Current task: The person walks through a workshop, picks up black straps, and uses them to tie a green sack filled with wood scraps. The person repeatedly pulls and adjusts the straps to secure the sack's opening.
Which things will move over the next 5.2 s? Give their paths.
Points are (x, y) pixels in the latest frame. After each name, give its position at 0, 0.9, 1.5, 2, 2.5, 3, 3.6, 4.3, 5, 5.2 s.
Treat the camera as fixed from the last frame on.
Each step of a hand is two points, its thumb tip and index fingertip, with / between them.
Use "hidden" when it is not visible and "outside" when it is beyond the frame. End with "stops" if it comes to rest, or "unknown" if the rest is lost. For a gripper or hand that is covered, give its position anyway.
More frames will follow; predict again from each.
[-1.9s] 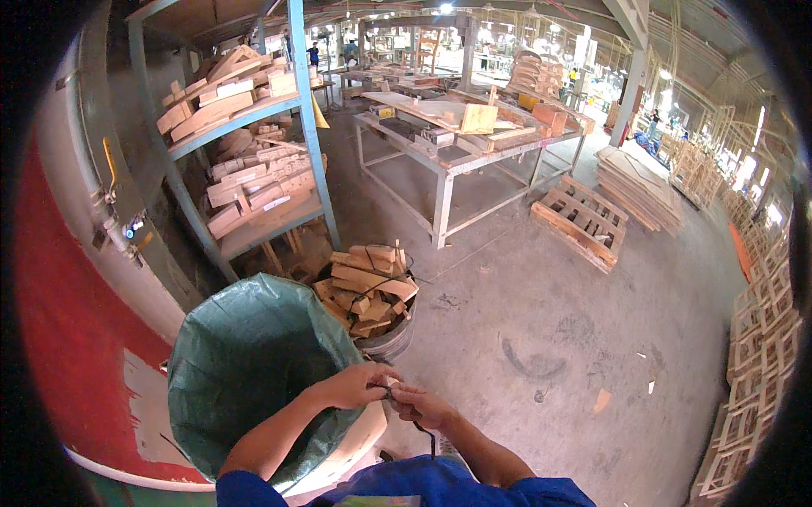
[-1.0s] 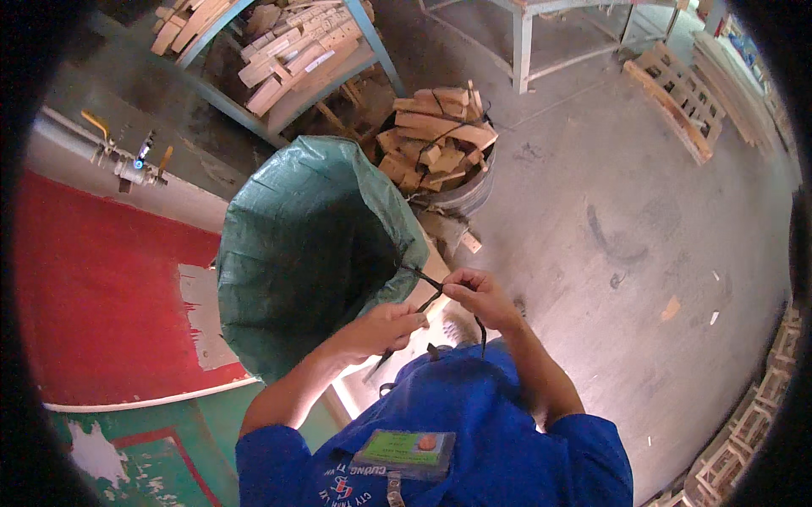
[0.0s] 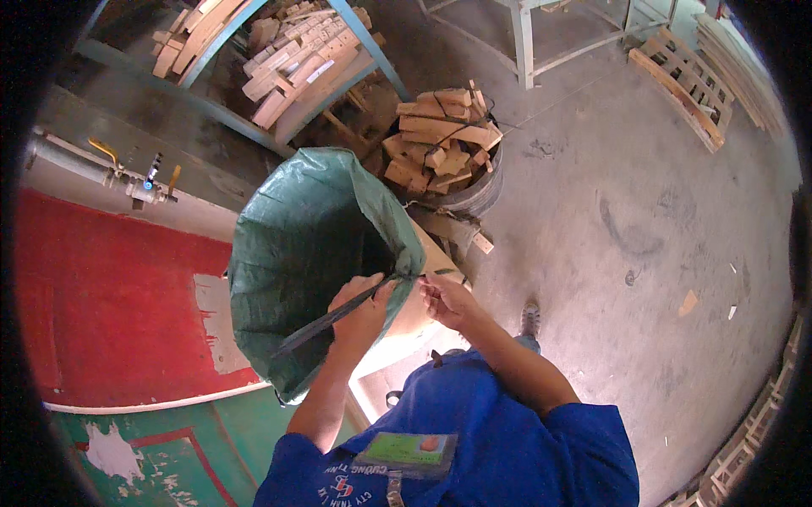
green and tan woven sack: (330, 269) (327, 267) (327, 267) (327, 267) (327, 267) (327, 267) (346, 260) (346, 292) (350, 309) (343, 295)
black strap: (349, 305) (382, 288) (405, 276) (405, 269) (444, 248) stops
black strap: (453, 132) (453, 132) (453, 132) (453, 132) (453, 132) (453, 132) (450, 120) (301, 170) (297, 155) (314, 160)
left hand: (389, 288)/(383, 282) (420, 285)/(421, 273) (407, 285)/(402, 280) (389, 295)/(386, 298) (343, 259)/(347, 257) (280, 176)/(296, 199) (298, 185)/(301, 190) (316, 210)/(316, 219) (320, 234)/(326, 237) (319, 231)/(325, 237)
right hand: (429, 273)/(425, 281) (427, 265)/(427, 263) (420, 274)/(415, 272) (417, 275)/(416, 274) (491, 198)/(492, 194) (465, 150)/(457, 143) (466, 147)/(457, 142) (344, 184)/(341, 191) (330, 184)/(311, 185) (322, 179)/(315, 191)

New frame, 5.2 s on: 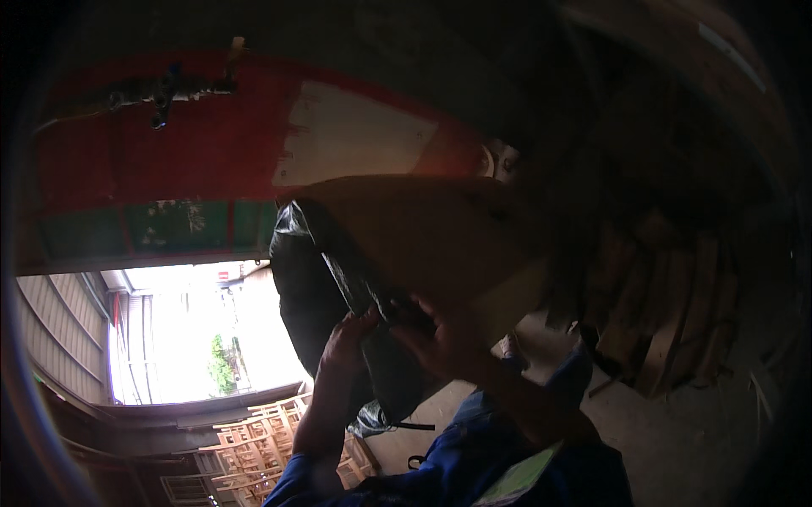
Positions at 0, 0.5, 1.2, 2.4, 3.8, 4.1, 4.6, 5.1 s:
green and tan woven sack: (387, 285) (391, 296) (395, 285) (388, 280) (376, 272) (361, 290) (365, 281) (383, 275)
black strap: (409, 314) (346, 244) (488, 358) hidden hidden hidden hidden (477, 212)
left hand: (366, 312)/(378, 305) (356, 279)/(374, 274) (421, 308)/(419, 290) (442, 295)/(455, 282) (462, 291)/(468, 283) (464, 287)/(463, 282) (445, 296)/(449, 291) (445, 305)/(454, 287)
right hand: (399, 323)/(401, 293) (370, 300)/(370, 280) (428, 257)/(432, 240) (474, 299)/(481, 275) (474, 261)/(489, 232) (477, 257)/(488, 240) (471, 264)/(479, 242) (481, 270)/(491, 249)

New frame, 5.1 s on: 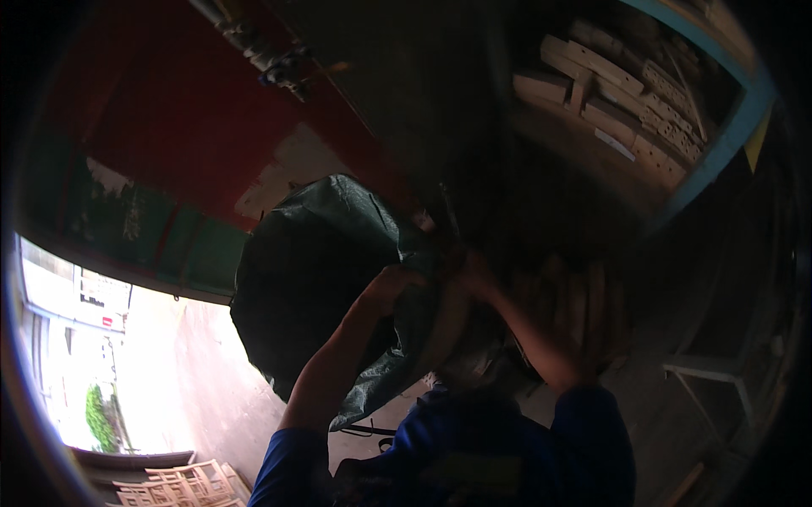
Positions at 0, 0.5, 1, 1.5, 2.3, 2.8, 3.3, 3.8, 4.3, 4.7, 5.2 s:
green and tan woven sack: (345, 294) (358, 301) (362, 304) (373, 297) (368, 302) (385, 302) (383, 304) (376, 300) (378, 296) (385, 316) (383, 318)
black strap: (452, 222) (468, 249) (452, 332) (462, 311) (469, 262) (460, 273) (511, 315) (467, 331) (462, 345) (459, 355) (447, 352)
left hand: (425, 289)/(429, 278) (424, 278)/(427, 280) (425, 281)/(427, 280) (432, 277)/(433, 279) (422, 278)/(431, 282) (441, 267)/(438, 270) (434, 275)/(436, 273) (434, 274)/(436, 274) (431, 276)/(431, 271) (434, 275)/(433, 269) (429, 270)/(432, 269)
right hand: (445, 269)/(449, 257) (443, 275)/(444, 271) (439, 279)/(439, 278) (445, 274)/(442, 275) (437, 286)/(433, 280) (441, 291)/(440, 282) (513, 317)/(513, 321) (471, 295)/(471, 289) (446, 293)/(445, 271) (439, 286)/(439, 264) (469, 310)/(466, 295)

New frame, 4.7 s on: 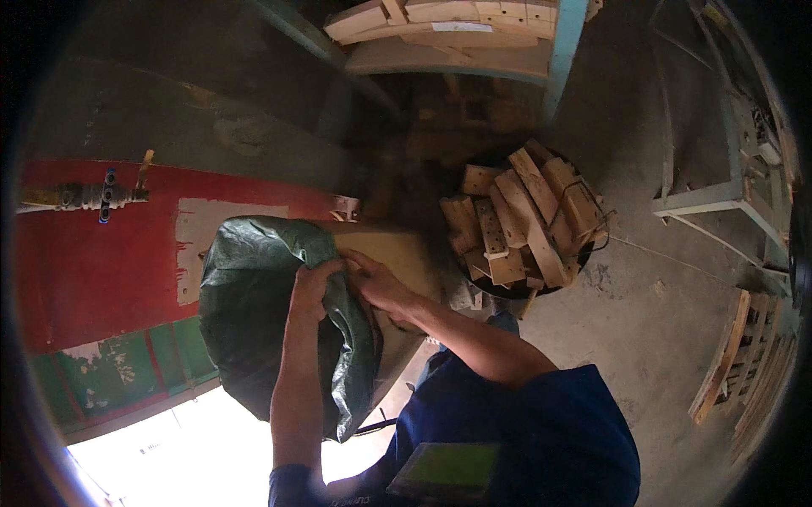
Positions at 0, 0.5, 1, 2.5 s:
black strap: (403, 324) (399, 322) (489, 287) (400, 289)
left hand: (339, 259)/(338, 253) (334, 256)/(339, 251) (338, 251)/(344, 249) (405, 297)/(408, 308)
right hand: (345, 270)/(336, 247) (396, 271)/(388, 256) (488, 283)/(488, 277) (414, 311)/(418, 300)

